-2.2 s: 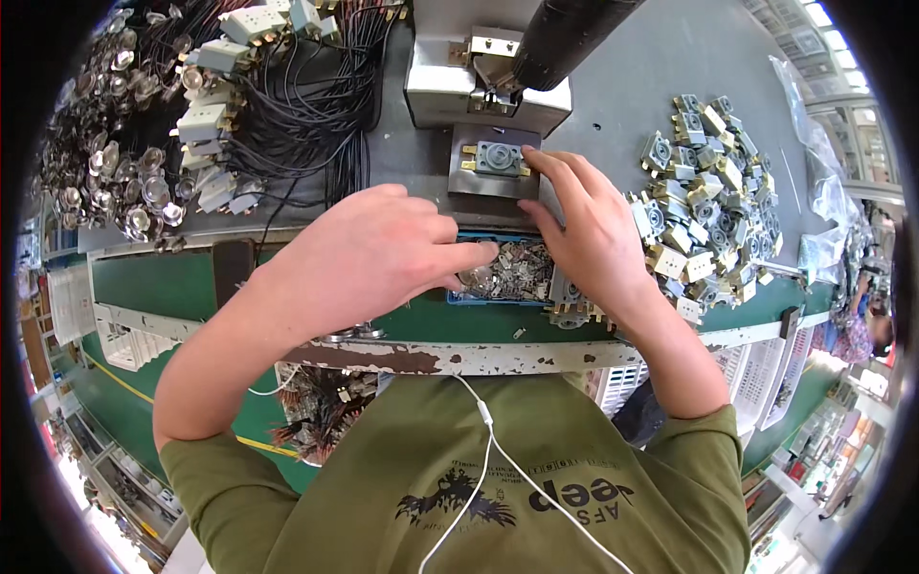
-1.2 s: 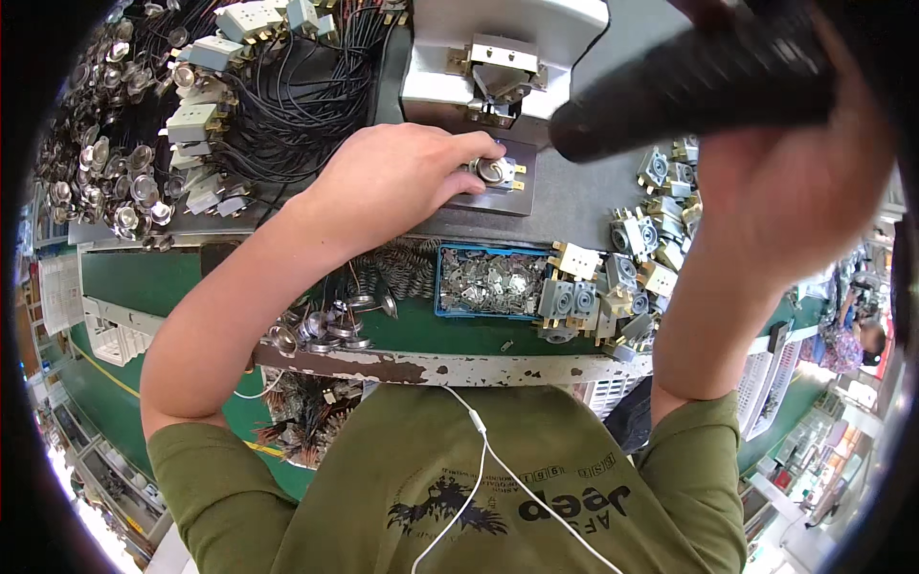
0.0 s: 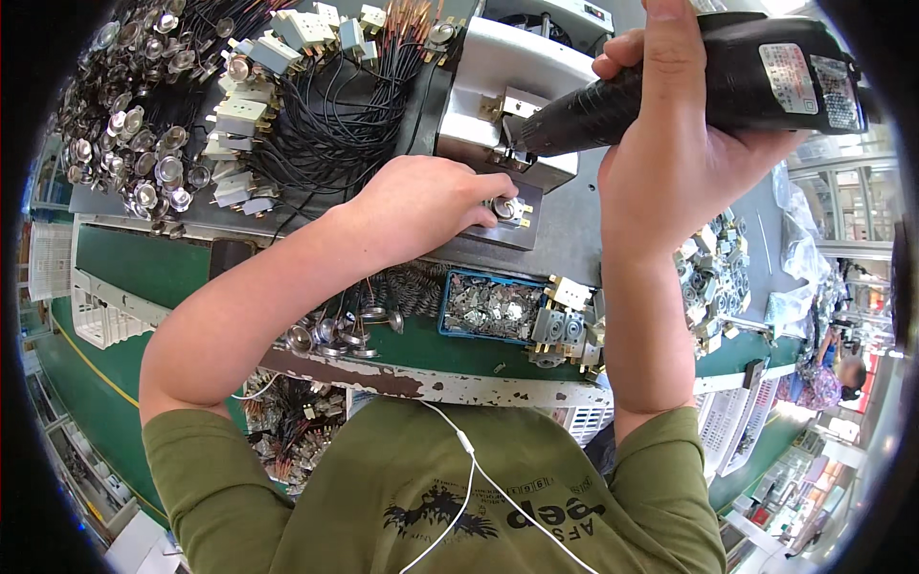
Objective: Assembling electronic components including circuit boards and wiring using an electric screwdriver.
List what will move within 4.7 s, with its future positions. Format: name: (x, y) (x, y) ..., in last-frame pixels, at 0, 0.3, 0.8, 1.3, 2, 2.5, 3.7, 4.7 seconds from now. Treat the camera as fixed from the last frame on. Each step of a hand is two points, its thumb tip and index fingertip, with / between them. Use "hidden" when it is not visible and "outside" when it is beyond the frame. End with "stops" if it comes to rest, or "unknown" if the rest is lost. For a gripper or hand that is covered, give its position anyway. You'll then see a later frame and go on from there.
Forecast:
black electric screwdriver: (701, 86) (686, 78) (663, 61) (695, 143) (668, 143) (638, 142) (718, 122) (700, 89)
left hand: (486, 222)/(501, 194) (488, 221)/(503, 192) (488, 222)/(501, 192) (491, 223)/(500, 193) (485, 216)/(496, 187) (486, 216)/(501, 188) (479, 312)/(481, 304) (474, 316)/(485, 309)
right hand: (658, 11)/(706, 25) outside/(733, 14) outside (670, 69)/(689, 73) (629, 63)/(627, 65) (580, 82)/(642, 62) (769, 53)/(761, 56) (643, 12)/(777, 44)

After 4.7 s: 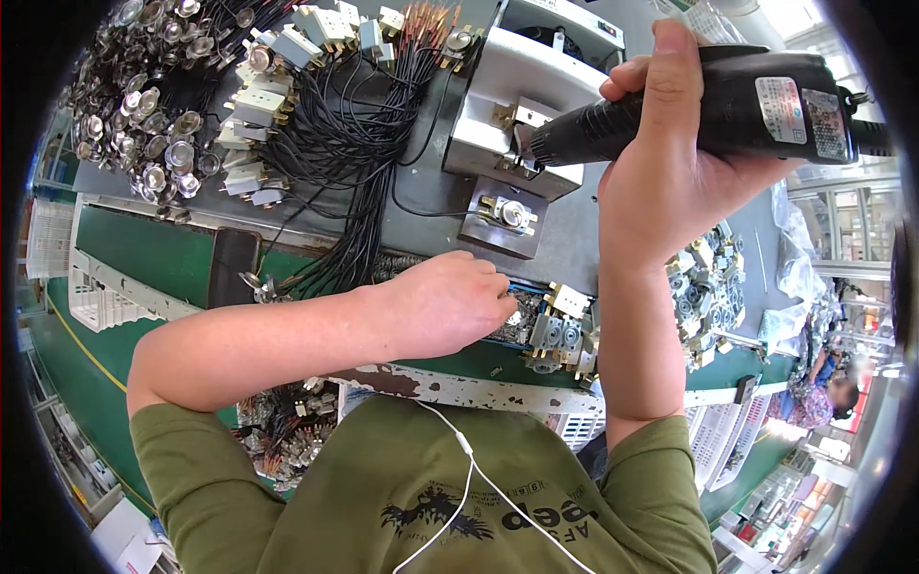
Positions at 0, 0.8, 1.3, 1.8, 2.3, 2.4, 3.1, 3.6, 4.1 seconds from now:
black electric screwdriver: (704, 109) (677, 148) (636, 125) (564, 139) (614, 118) (604, 122) (681, 97) stops
round metal capsule with black lead: (511, 214) (512, 212) (504, 216) (509, 211) (511, 215) (514, 216) (489, 222) hidden hidden
gray switch block with brass terminals: hidden hidden hidden hidden hidden hidden hidden (638, 225) (562, 254)
left hand: (474, 320)/(484, 313) (486, 225)/(483, 215) (469, 224)/(470, 217) (481, 216)/(483, 192) (485, 219)/(480, 193) (491, 219)/(485, 194) (470, 232)/(501, 209) (275, 79)/(285, 43) (393, 281)/(400, 261)
right hand: (655, 34)/(779, 68) (627, 67)/(690, 45) (559, 82)/(675, 51) (516, 66)/(595, 16) (497, 97)/(539, 65) (519, 82)/(569, 53) (705, 159)/(788, 155) (643, 238)/(641, 208) (576, 271)/(569, 224)

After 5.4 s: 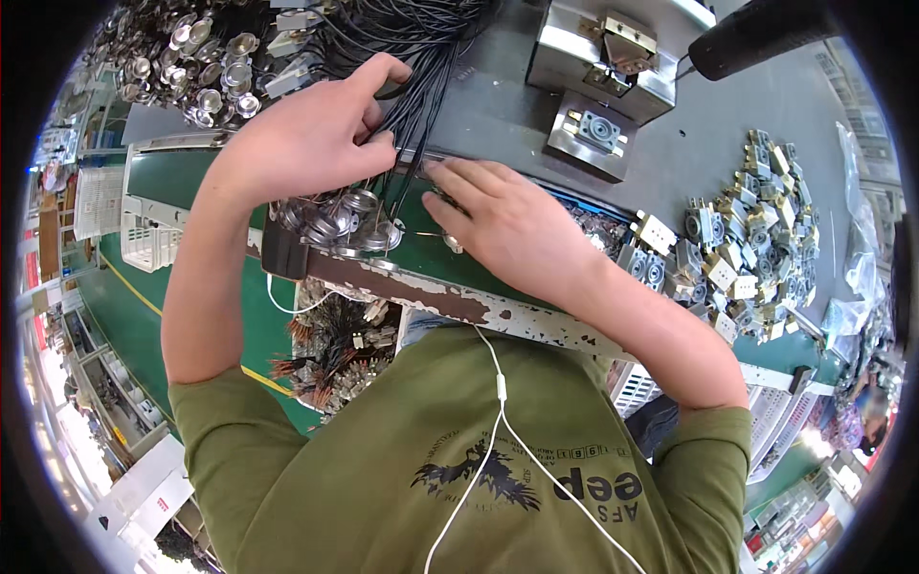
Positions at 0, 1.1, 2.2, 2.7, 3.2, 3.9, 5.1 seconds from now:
bunch of small coil springs: (457, 187) (478, 206) (467, 195) (476, 194) (471, 197) (477, 195) (511, 110)
bundle of black leads with metal capsules: (385, 161) (393, 134) (384, 158) (389, 156) (405, 157) (415, 155) (426, 155)
left hand: (383, 143)/(394, 84) (376, 147)/(388, 88) (376, 144)/(399, 84) (373, 149)/(395, 89) (387, 166)/(404, 102) (404, 165)/(409, 107) (421, 167)/(414, 119)
right hand: (461, 229)/(437, 192) (477, 130)/(470, 108) (471, 224)/(462, 191) (463, 225)/(456, 202) (457, 230)/(443, 204) (469, 221)/(454, 208) (502, 269)/(479, 215)

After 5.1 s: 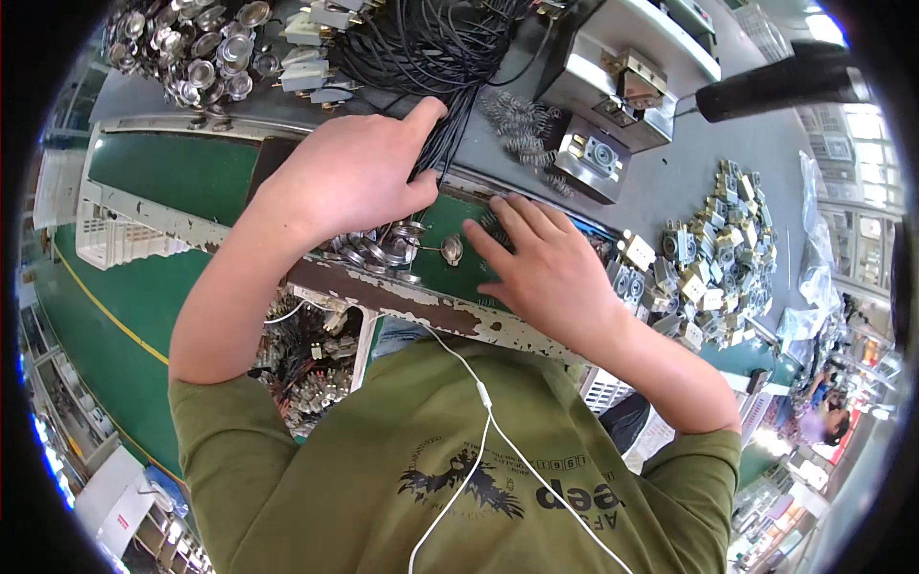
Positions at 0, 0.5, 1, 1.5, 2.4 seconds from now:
bundle of black leads with metal capsules: (427, 161) (408, 167) (410, 169) (393, 184) (393, 184)
left hand: (423, 173)/(418, 123) (417, 182)/(414, 111) (418, 187)/(416, 125) (464, 303)/(471, 296) (481, 300)/(487, 290)
right hand: (492, 281)/(475, 227) (492, 247)/(483, 234) (550, 127)/(535, 85) (554, 350)/(538, 317) (586, 287)/(572, 252)

